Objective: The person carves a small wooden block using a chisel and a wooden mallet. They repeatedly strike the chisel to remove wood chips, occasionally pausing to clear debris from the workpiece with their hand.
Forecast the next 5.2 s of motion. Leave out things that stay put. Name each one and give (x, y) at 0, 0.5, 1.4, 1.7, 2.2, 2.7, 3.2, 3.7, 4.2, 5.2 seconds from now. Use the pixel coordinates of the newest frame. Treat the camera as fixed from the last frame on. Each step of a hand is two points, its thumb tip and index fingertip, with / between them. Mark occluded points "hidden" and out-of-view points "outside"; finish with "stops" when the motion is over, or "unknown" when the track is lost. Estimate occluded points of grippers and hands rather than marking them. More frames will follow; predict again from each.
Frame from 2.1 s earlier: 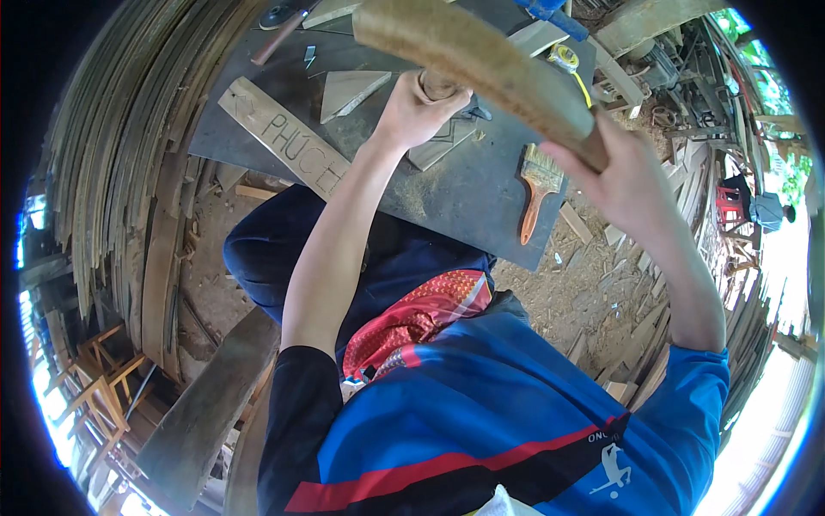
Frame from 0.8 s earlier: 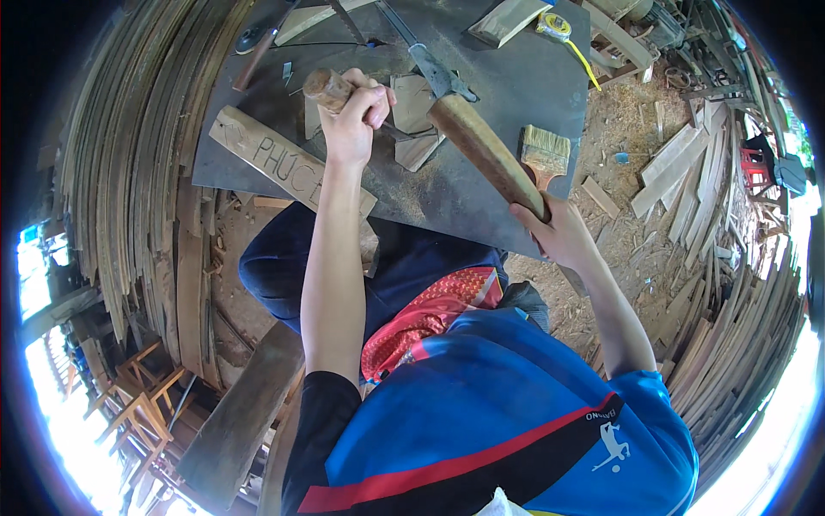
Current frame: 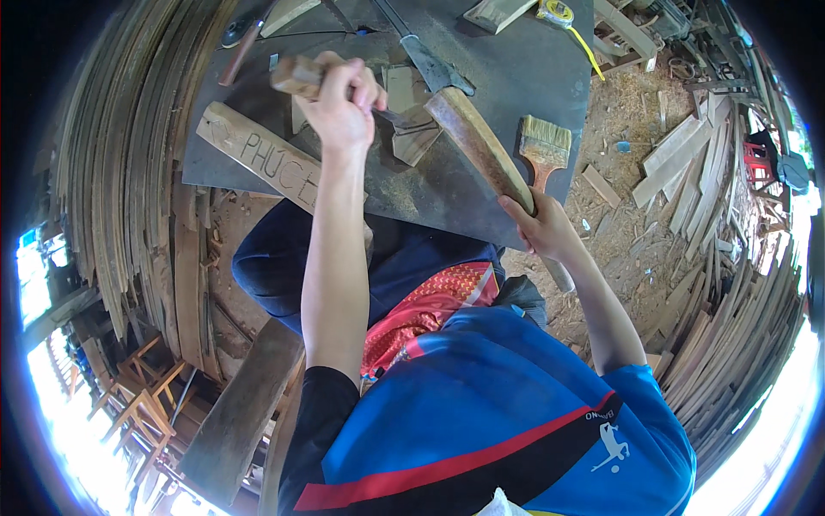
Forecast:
long wooden mallet: (499, 173) (500, 170) (581, 37) (508, 29) (507, 64) (520, 160) (503, 169) (492, 165) (486, 162) (484, 165)
wooden-handled chisel: (346, 97) (381, 92) (406, 83) (409, 85) (403, 82) (394, 92) (330, 130) (308, 147) (266, 148) (363, 106)
left hand: (354, 60)/(343, 83) (416, 66)/(403, 88) (438, 82)/(434, 92) (441, 83)/(439, 95) (441, 83)/(437, 92) (425, 83)/(410, 96) (323, 107)/(319, 124) (266, 133)/(276, 150) (259, 121)/(261, 137) (397, 86)/(381, 103)
right hand: (502, 201)/(516, 216) (504, 201)/(516, 211) (530, 152)/(599, 125) (527, 139)/(605, 118) (537, 143)/(578, 130) (519, 177)/(528, 194) (501, 180)/(511, 204) (492, 183)/(503, 200) (488, 187)/(502, 197) (483, 189)/(495, 199)

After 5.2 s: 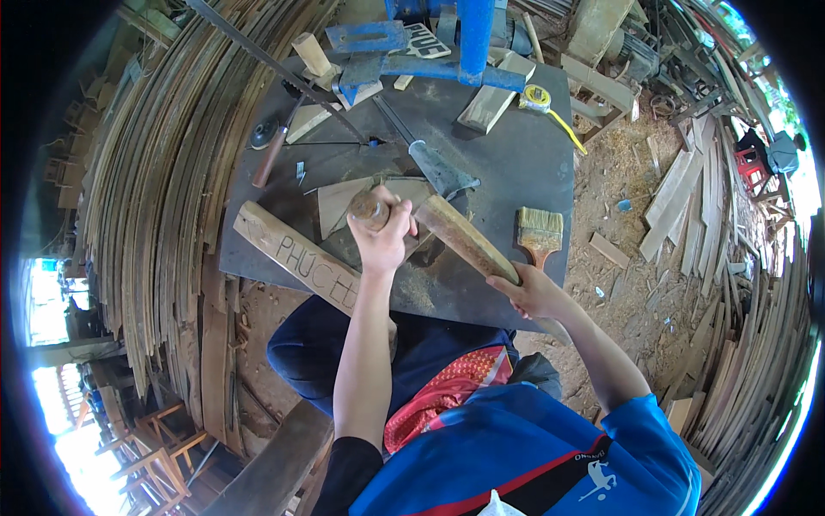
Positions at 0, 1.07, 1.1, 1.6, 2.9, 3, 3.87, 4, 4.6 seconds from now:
long wooden mallet: (487, 258) (530, 208) (518, 212) (506, 260) (482, 173) (444, 241) (485, 226) (480, 234) (497, 219)
wooden-handled chisel: (379, 218) (426, 209) (424, 206) (428, 203) (385, 205) (385, 213) (413, 206) stops
left hand: (406, 199)/(394, 216) (451, 199)/(447, 194) (451, 200)/(447, 195) (452, 196)/(444, 195) (412, 201)/(409, 212) (419, 201)/(419, 212) (439, 201)/(433, 208) stops
right hand: (488, 280)/(501, 286) (517, 261)/(535, 216) (511, 264)/(530, 219) (505, 310)/(514, 282) (474, 265)/(510, 225) (455, 282)/(489, 246) (485, 256)/(495, 246) (480, 263)/(490, 252) (514, 237)/(502, 224)

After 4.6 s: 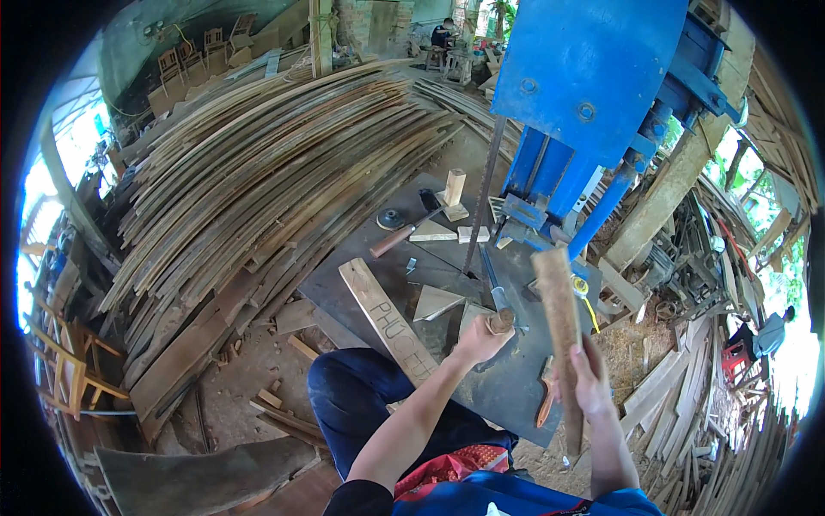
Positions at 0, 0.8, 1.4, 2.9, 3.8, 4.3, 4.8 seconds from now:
long wooden mallet: (565, 335) (562, 330) (560, 318) (531, 324) (534, 373) (523, 349) (513, 346)
right hand: (575, 342)/(562, 342) (557, 358)/(575, 344) (554, 350)/(575, 338) (532, 339)/(552, 331) (530, 392)/(544, 394) (517, 361)/(533, 357) (509, 356)/(522, 346)

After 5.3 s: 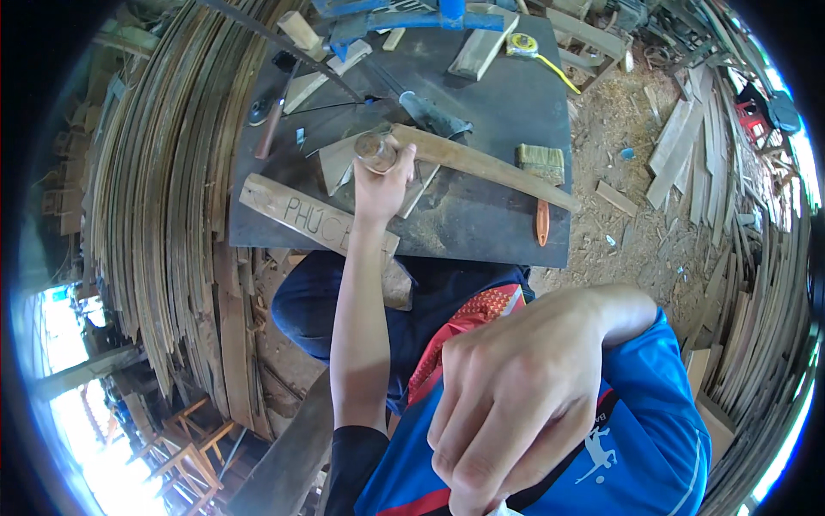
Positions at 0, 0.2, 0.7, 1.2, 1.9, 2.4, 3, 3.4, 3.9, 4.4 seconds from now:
wooden-handled chisel: (382, 157) (382, 160) (384, 165) (390, 166) (399, 163) (413, 148) (395, 147) stops
left hand: (410, 148)/(401, 162) (412, 149)/(404, 164) (405, 155)/(406, 158) (254, 202)/(315, 132) (240, 192)/(323, 101) (236, 168)/(346, 70) (234, 182)/(338, 77) (206, 246)/(297, 79) (429, 374)/(368, 117) (497, 333)/(437, 139)
right hand: (507, 509)/(488, 504) (517, 495)/(507, 490) (566, 418)/(511, 404) (460, 246)/(461, 237) (437, 203)/(445, 189) (427, 178)/(406, 150) (424, 158)/(427, 143) (448, 115)/(464, 112) (443, 90)/(463, 85) (434, 78)/(455, 75)

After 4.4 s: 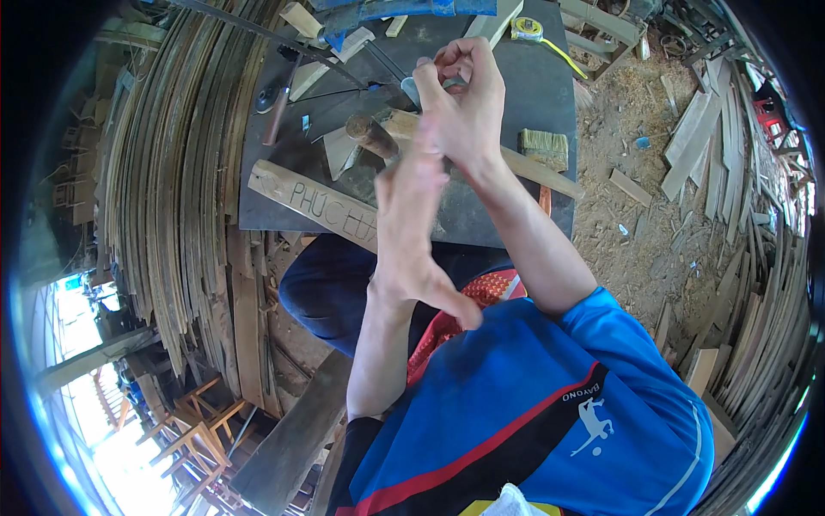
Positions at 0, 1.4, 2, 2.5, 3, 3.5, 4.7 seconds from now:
long wooden mallet: (509, 157) (509, 157) (465, 143) (471, 145) (479, 153) stops
wooden-handled chisel: (383, 144) (383, 144) (375, 136) (346, 153) (341, 174) (303, 195) (348, 151)
left hand: (469, 321)/(413, 128) (391, 374)/(326, 156) (397, 136)/(344, 90) (341, 128)/(342, 146) (304, 157)/(315, 172) (280, 178)/(296, 187) (368, 121)/(367, 137)
right hand: (423, 65)/(445, 61) (417, 49)/(434, 56) (472, 146)/(491, 124) (481, 166)/(502, 149) (490, 176)/(517, 168) (478, 182)/(509, 171) (487, 180)/(515, 167)

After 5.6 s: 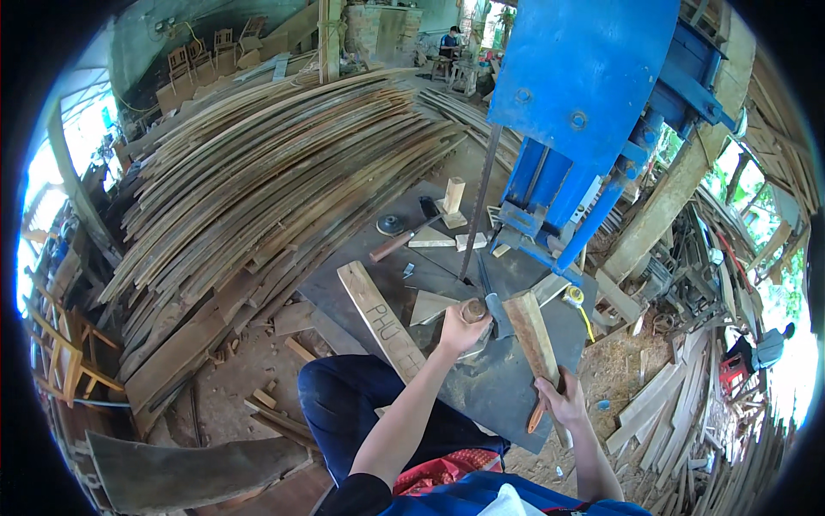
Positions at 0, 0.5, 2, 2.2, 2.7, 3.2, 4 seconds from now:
long wooden mallet: (541, 355) (537, 353) (533, 361) (536, 360) (535, 362) (536, 323) (541, 326)
right hand: (539, 381)/(543, 378) (539, 380)/(540, 375) (531, 392)/(541, 386) (534, 390)/(545, 384) (533, 389)/(543, 383) (539, 362)/(563, 355) (540, 358)/(557, 358)

